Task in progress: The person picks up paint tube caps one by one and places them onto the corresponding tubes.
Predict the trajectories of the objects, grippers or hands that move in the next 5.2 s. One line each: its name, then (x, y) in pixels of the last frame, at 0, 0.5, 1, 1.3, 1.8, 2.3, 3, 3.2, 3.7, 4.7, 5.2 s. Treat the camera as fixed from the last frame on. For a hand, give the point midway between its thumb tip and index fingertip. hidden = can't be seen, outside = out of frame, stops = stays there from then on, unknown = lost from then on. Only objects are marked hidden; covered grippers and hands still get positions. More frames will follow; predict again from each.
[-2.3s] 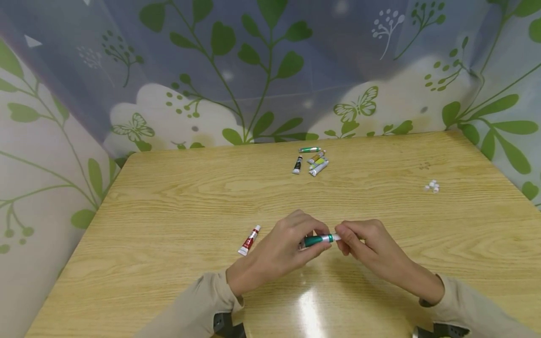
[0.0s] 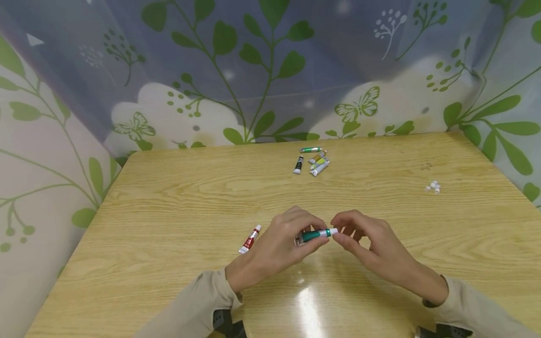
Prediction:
teal green paint tube: (314, 236) (314, 236) (314, 235) (312, 234) (313, 234) (315, 234) (287, 243) (288, 245) (290, 244) (285, 252) (285, 252)
small white tube cap: (334, 231) (334, 231) (334, 231) (335, 230) (335, 231) (333, 230) (294, 234) (294, 237) (293, 237) (289, 236) (287, 235)
left hand: (324, 233) (325, 234) (324, 236) (324, 234) (324, 233) (313, 235) (285, 241) (283, 243) (285, 246) (292, 217) (289, 174)
right hand: (330, 228) (330, 231) (330, 231) (328, 232) (328, 233) (329, 230) (379, 197) (400, 189) (422, 187) (415, 188) (418, 190)

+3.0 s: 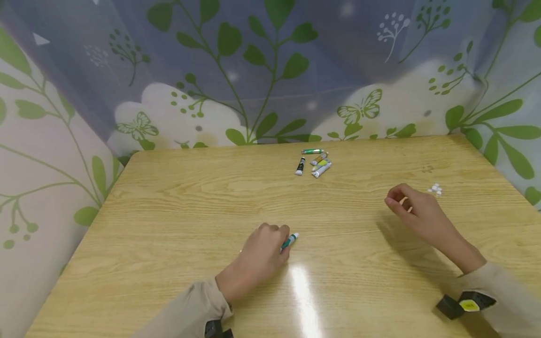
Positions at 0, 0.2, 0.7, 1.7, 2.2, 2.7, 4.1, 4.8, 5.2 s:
black paint tube: (301, 166) (301, 166) (301, 166) (301, 166) (301, 166) (302, 164) (302, 172) (306, 178) (312, 190)
small white tube cap: hidden hidden hidden (427, 192) (428, 194) (429, 195) hidden hidden (384, 198)
left hand: (287, 242) (284, 244) (287, 247) (294, 218) (291, 175) (297, 172) (294, 177) (297, 184) (305, 194)
right hand: (381, 198) (402, 191) (423, 189) (417, 190) (419, 192) (420, 194) (418, 194) (395, 191) (378, 197)

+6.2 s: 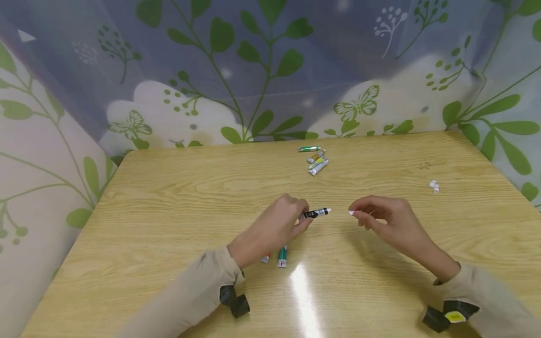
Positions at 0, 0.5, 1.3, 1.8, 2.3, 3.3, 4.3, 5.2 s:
black paint tube: (315, 213) (321, 222) (324, 225) (324, 225) (324, 225) (326, 227) (322, 225) (323, 225)
small white tube cap: (352, 213) (345, 218) (342, 222) (342, 221) (343, 222) (344, 224) (340, 221) (340, 220)
left hand: (308, 216) (312, 224) (315, 227) (316, 227) (316, 229) (318, 230) (314, 227) (317, 225)
right hand: (349, 210) (343, 215) (341, 218) (341, 219) (341, 219) (342, 222) (336, 220) (336, 218)

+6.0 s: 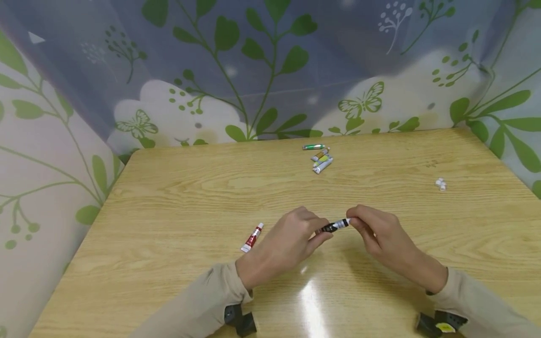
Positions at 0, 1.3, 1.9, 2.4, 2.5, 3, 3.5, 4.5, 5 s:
black paint tube: (334, 226) (327, 231) (314, 230) (311, 232) (311, 232) (310, 233) (308, 237) (304, 245) (304, 245)
small white tube cap: (349, 221) (339, 221) (320, 222) (315, 224) (314, 224) (310, 226) stops
left hand: (328, 229) (320, 235) (306, 238) (302, 240) (302, 240) (301, 242) (306, 242) (312, 170) (316, 167)
right hand: (344, 218) (340, 217) (400, 183) (424, 179) (427, 179) (433, 182) (433, 184) (433, 185) (429, 189)

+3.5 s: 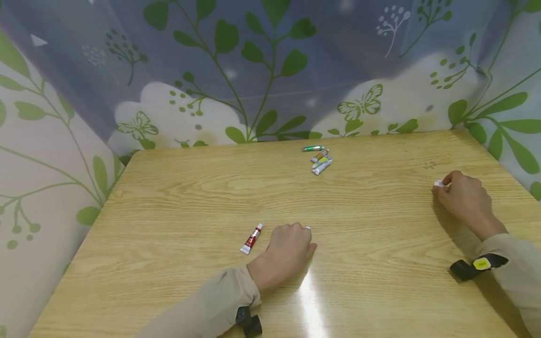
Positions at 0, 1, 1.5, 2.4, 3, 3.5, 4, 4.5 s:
white paint tube: (322, 167) (322, 167) (325, 165) (326, 172) (323, 171) (319, 188) (320, 211) (324, 230)
small white tube cap: hidden hidden (435, 190) (427, 194) (410, 195) (401, 200) (395, 202) (391, 202)
left hand: (305, 243) (311, 171) (316, 168) (315, 173) (315, 173) (310, 191) (311, 214) (315, 231)
right hand: (431, 185) (431, 186) (427, 191) (419, 193) (401, 195) (391, 200) (386, 202) (381, 202)

